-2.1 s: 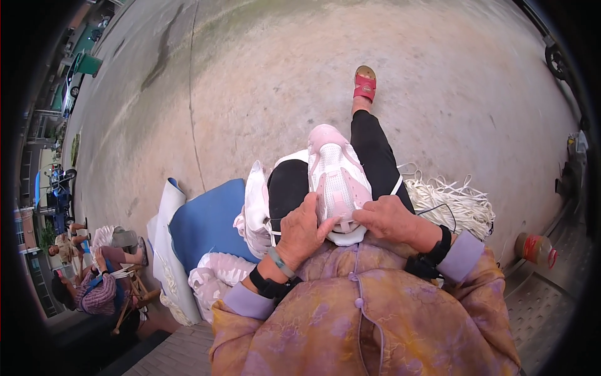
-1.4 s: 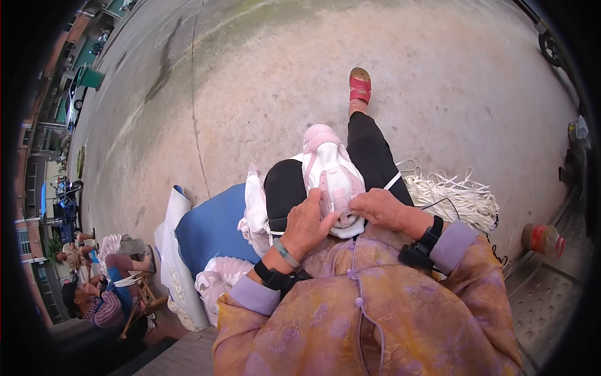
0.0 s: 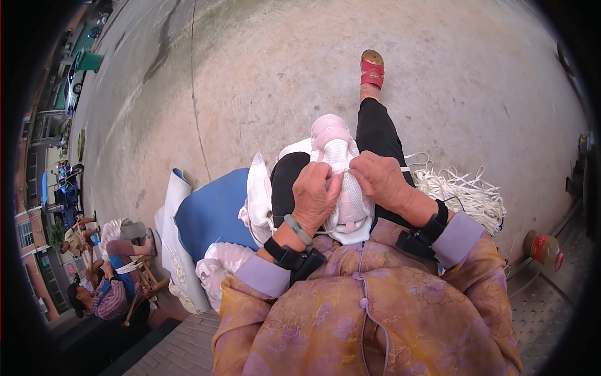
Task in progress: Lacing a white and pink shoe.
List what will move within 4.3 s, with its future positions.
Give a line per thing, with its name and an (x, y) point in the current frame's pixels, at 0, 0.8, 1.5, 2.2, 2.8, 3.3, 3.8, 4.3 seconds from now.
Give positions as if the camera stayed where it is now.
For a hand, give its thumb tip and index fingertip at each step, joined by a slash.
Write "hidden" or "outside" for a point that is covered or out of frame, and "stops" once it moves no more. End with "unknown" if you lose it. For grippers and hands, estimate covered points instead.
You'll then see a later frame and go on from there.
right hand: (353, 172)/(356, 170) (349, 172)/(352, 168) (346, 171)/(346, 169) (350, 172)/(352, 168) (348, 171)/(352, 167) (345, 173)/(348, 170) (371, 172)/(364, 162) (375, 172)/(366, 163)

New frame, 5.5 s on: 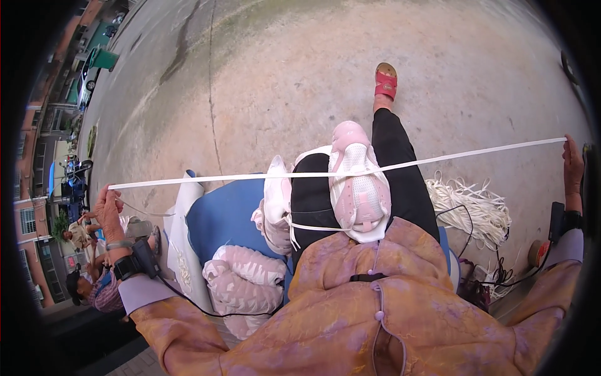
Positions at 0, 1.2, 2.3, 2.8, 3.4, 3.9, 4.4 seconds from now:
white and pink sneaker: (358, 181) (353, 182) (371, 169) (378, 165) (373, 168) (375, 165) (362, 177)
flat white shoelace: (355, 173) (362, 173) (343, 160) (350, 171) (346, 163) (342, 164) (344, 174)
left hand: (110, 189)/(112, 183) (365, 200)/(366, 194) (364, 186)/(359, 186) (275, 165)/(283, 174) (343, 159)/(338, 166) (352, 173)/(358, 179) (325, 180)/(330, 185)
right hand: (566, 144)/(566, 133) (378, 175)/(376, 175) (380, 170)/(382, 169) (387, 163)/(388, 163) (355, 185)/(359, 182) (367, 177)/(367, 176) (369, 180)/(368, 174)

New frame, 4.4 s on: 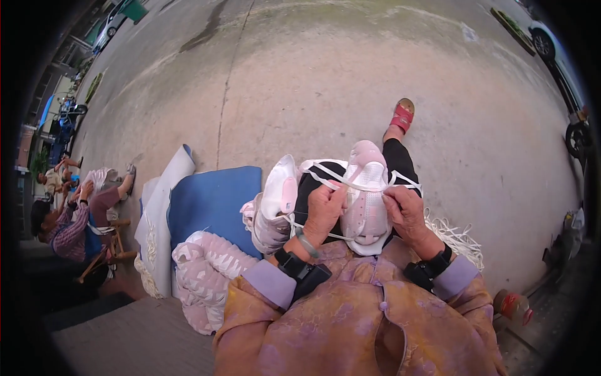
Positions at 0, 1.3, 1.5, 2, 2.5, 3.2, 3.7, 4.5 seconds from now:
flat white shoelace: (366, 188) (359, 187) (361, 177) (360, 176) (366, 176) (404, 184) (414, 183) (375, 187)
left hand: (346, 189)/(349, 195) (363, 197)/(360, 195) (374, 192)/(368, 191) (375, 205)/(373, 188) (374, 198)/(369, 189) (377, 193)/(375, 189) (372, 188)/(369, 184) (357, 203)/(357, 187)
right hand: (387, 200)/(388, 195) (377, 215)/(372, 192) (387, 214)/(382, 194) (387, 203)/(383, 189) (377, 194)/(382, 191) (380, 189)/(384, 189) (374, 187)/(377, 185) (452, 253)/(457, 256)

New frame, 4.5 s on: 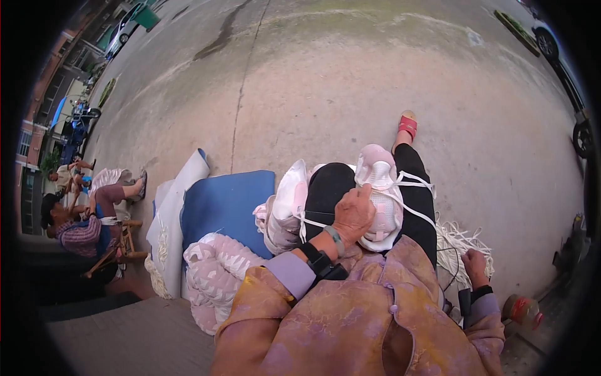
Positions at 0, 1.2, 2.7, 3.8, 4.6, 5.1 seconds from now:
left hand: (369, 203)/(369, 187) (382, 187)/(382, 179) (357, 164)/(359, 159) (371, 187)/(371, 175) (369, 182)/(368, 192) (364, 178)/(355, 185)
right hand: (463, 257)/(468, 259) (409, 214)/(411, 213) (461, 243)/(463, 244) (448, 239)/(449, 232) (406, 199)/(407, 215) (398, 195)/(397, 222)

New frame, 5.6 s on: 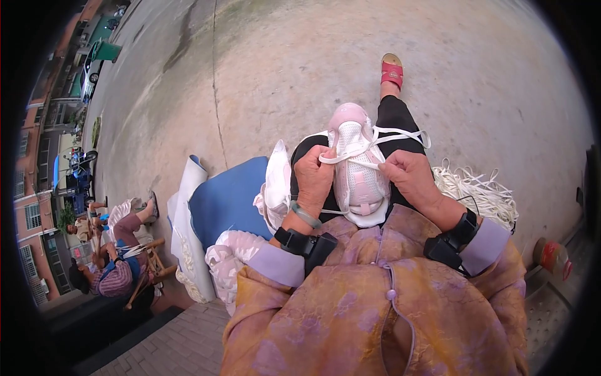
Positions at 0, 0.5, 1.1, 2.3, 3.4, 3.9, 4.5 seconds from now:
flat white shoelace: (357, 154) (359, 153) (360, 155) (373, 159) (355, 160) (352, 161) (346, 164)
left hand: (333, 150)/(333, 157) (347, 164)/(339, 160) (344, 171)/(330, 157) (362, 157)/(349, 134) (257, 235)/(254, 239) (192, 232)/(197, 236) (130, 267)/(143, 273)
right hand: (381, 166)/(387, 171) (407, 201)/(416, 197) (368, 179)/(375, 139) (382, 169)/(373, 151) (382, 171)/(381, 138) (375, 155)/(377, 140) (368, 146)/(367, 143)

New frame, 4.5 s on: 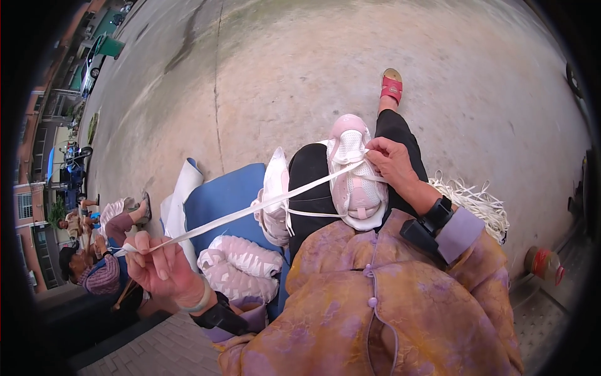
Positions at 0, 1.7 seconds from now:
white and pink sneaker: (356, 172) (341, 182)
left hand: (129, 259)/(142, 267) (241, 186)/(242, 173)

